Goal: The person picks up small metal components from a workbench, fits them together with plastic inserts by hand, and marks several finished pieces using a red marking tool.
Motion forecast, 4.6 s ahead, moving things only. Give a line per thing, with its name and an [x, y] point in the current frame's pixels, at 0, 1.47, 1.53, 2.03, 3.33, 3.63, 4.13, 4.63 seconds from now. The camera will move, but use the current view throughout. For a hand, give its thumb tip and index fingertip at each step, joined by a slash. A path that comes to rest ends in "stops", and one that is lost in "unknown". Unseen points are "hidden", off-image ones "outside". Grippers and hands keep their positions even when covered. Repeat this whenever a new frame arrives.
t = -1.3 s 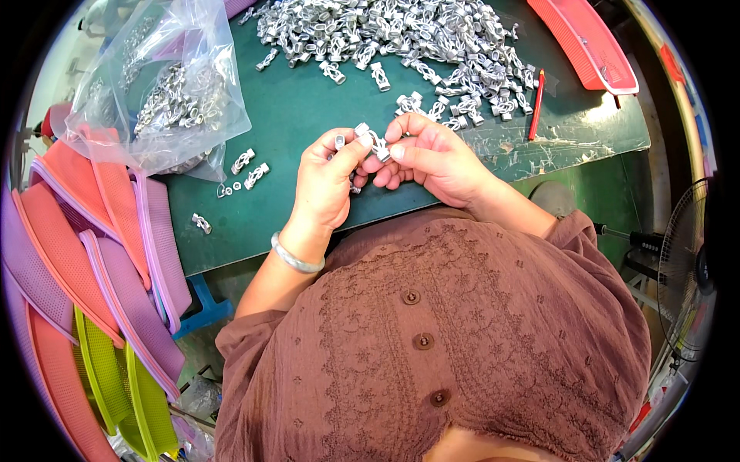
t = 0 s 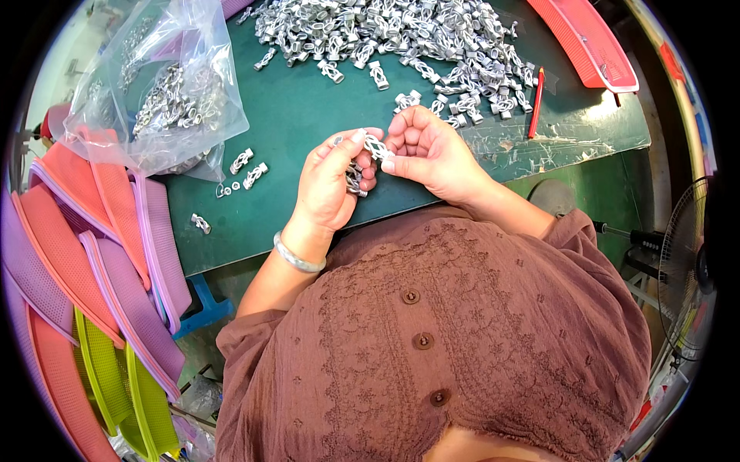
silver metal clasp: hidden hidden hidden [406, 108] [415, 135] [405, 127] [400, 125] [403, 131]
left hand: [356, 133]/[376, 134] [370, 84]/[361, 68] [392, 95]/[376, 81] [407, 116]/[397, 104] [410, 143]/[415, 109] [394, 121]/[400, 110] [390, 120]/[396, 110] [389, 122]/[397, 103]
right hand: [386, 163]/[393, 136] [433, 119]/[433, 114] [433, 117]/[434, 112] [437, 122]/[439, 118] [417, 144]/[418, 133] [421, 155]/[412, 117] [424, 140]/[411, 116] [415, 151]/[414, 114]

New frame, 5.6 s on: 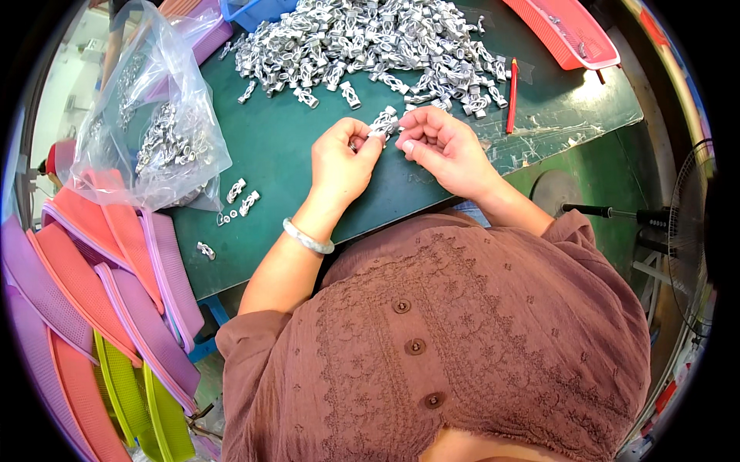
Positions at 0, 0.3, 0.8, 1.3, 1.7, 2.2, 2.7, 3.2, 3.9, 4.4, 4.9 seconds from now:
silver metal clasp: [379, 132] [390, 137] [390, 150] [386, 157] [381, 152] [379, 147] [378, 149] [346, 151] hidden hidden hidden
silver metal clasp: hidden hidden [381, 120] [381, 120] [381, 120] [381, 120] [381, 120] [381, 120] [382, 124] [365, 139] [365, 149]
left hand: [378, 136]/[371, 138] [382, 145]/[380, 141] [389, 160]/[386, 147] [375, 146]/[379, 153] [373, 146]/[376, 156] [363, 140]/[367, 138] [361, 140]/[377, 133] [327, 135]/[341, 136] [352, 148]/[356, 136] [375, 150]/[365, 130] [379, 155]/[374, 141]
right hand: [407, 146]/[401, 125] [396, 146]/[392, 128] [393, 154]/[387, 146] [398, 143]/[385, 139] [399, 142]/[385, 139] [396, 152]/[384, 135] [391, 163]/[388, 133] [405, 129]/[392, 117] [399, 117]/[391, 113] [380, 139]/[382, 134] [379, 153]/[381, 145]

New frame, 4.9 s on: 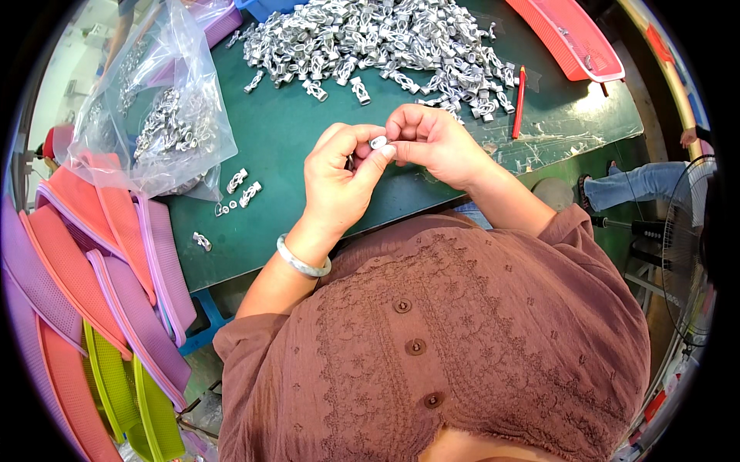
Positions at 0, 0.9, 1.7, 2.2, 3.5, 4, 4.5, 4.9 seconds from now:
left hand: [388, 151]/[384, 137] [369, 134]/[372, 147] [361, 130]/[361, 138] [361, 139]/[373, 123] [357, 146]/[353, 139] [386, 160]/[376, 141] [380, 144]/[374, 143] [366, 134]/[366, 150]
right hand: [388, 149]/[390, 142] [396, 138]/[386, 134] [395, 145]/[386, 134] [391, 163]/[388, 129] [402, 143]/[394, 135] [388, 145]/[387, 136] [386, 149]/[381, 140] [389, 138]/[377, 133]

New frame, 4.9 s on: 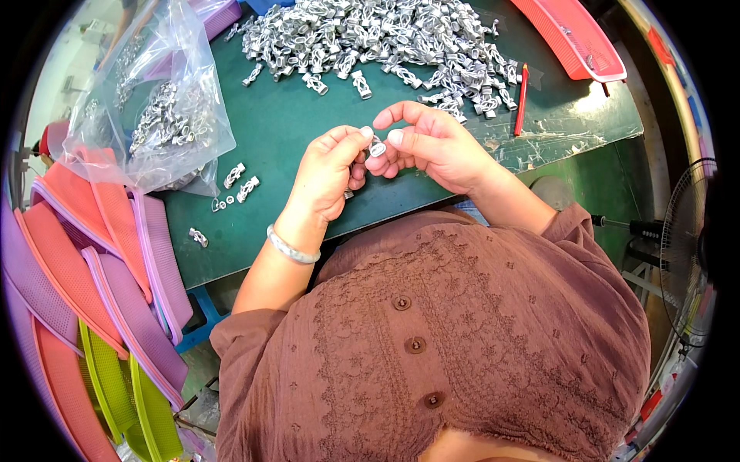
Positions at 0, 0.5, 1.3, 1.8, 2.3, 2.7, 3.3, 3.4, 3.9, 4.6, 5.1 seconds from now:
silver metal clasp: [376, 146] [373, 139] [384, 135] [383, 151] [129, 70] hidden hidden hidden hidden hidden hidden
large handful of silver metal clasps: hidden hidden hidden hidden hidden hidden [352, 30] [352, 30] [344, 36] [357, 78] [352, 109]
left hand: [368, 129]/[368, 144] [357, 125]/[359, 135] [359, 131]/[371, 133] [376, 132]/[376, 142] [150, 43]/[141, 53] [229, 50]/[216, 30] [331, 38]/[298, 6] [330, 39]/[302, 8] [322, 51]/[314, 20] [333, 90]/[331, 61] [352, 145]/[358, 111]
right hand: [392, 133]/[379, 128] [390, 141]/[382, 125] [383, 163]/[382, 123] [383, 172]/[376, 133] [403, 157]/[397, 131] [413, 130]/[411, 114] [399, 56]/[390, 23] [388, 60]/[377, 23] [385, 72]/[375, 48] [396, 123]/[388, 106] [391, 117]/[375, 90]

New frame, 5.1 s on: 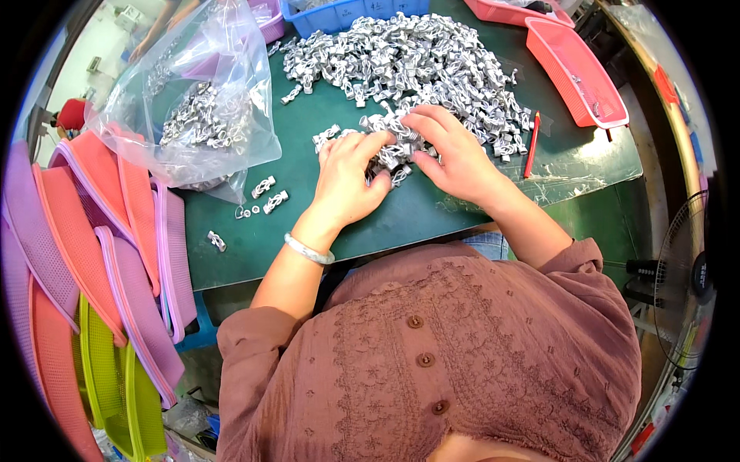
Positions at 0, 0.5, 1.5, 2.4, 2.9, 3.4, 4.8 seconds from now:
large handful of silver metal clasps: [391, 141] [386, 154] [373, 157] stops
silver metal clasp: hidden hidden [402, 169] [391, 178] [387, 188] [386, 188] [341, 204]
left hand: [381, 174]/[391, 144] [383, 201]/[392, 175] [387, 190]/[376, 165] [386, 185]/[384, 167] [375, 182]/[377, 192] [371, 175]/[371, 178] [364, 200]/[360, 189]
right hand: [420, 153]/[409, 126] [423, 171]/[414, 156] [414, 168]/[408, 162] [405, 182]/[399, 174] [414, 183]/[392, 167] [409, 186]/[391, 170] [401, 219]/[396, 200]

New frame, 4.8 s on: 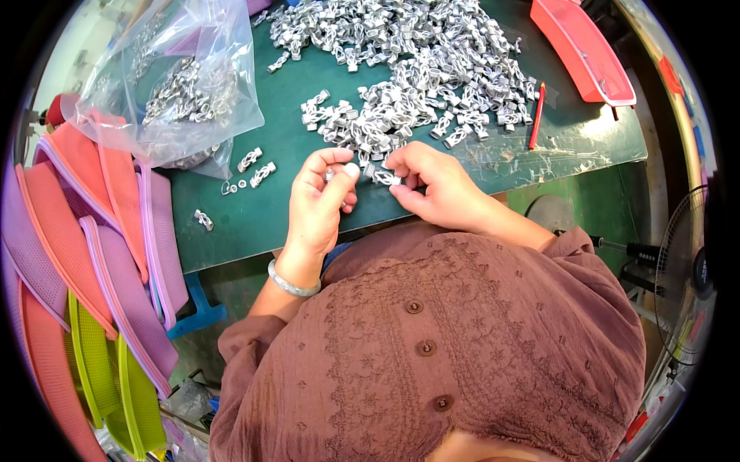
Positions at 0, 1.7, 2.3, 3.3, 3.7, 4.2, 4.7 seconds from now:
silver metal clasp: [332, 174] [340, 176] [359, 193] hidden hidden hidden hidden
silver metal clasp: [385, 178] [379, 169] [375, 166] [338, 171] hidden hidden hidden
silver metal clasp: hidden hidden hidden [386, 138] [382, 144] [379, 153] [376, 160]
left hand: [357, 169]/[352, 157] [363, 159]/[369, 160] [353, 159]/[373, 157] [349, 160]/[351, 152] [379, 161]/[369, 142] [373, 153]/[371, 144] [366, 148]/[368, 162]
right hand: [397, 189]/[392, 168] [397, 171]/[382, 154] [392, 179]/[389, 146] [390, 137]/[384, 125] [399, 143]/[396, 136] [400, 159]/[392, 148] [405, 158]/[388, 144]

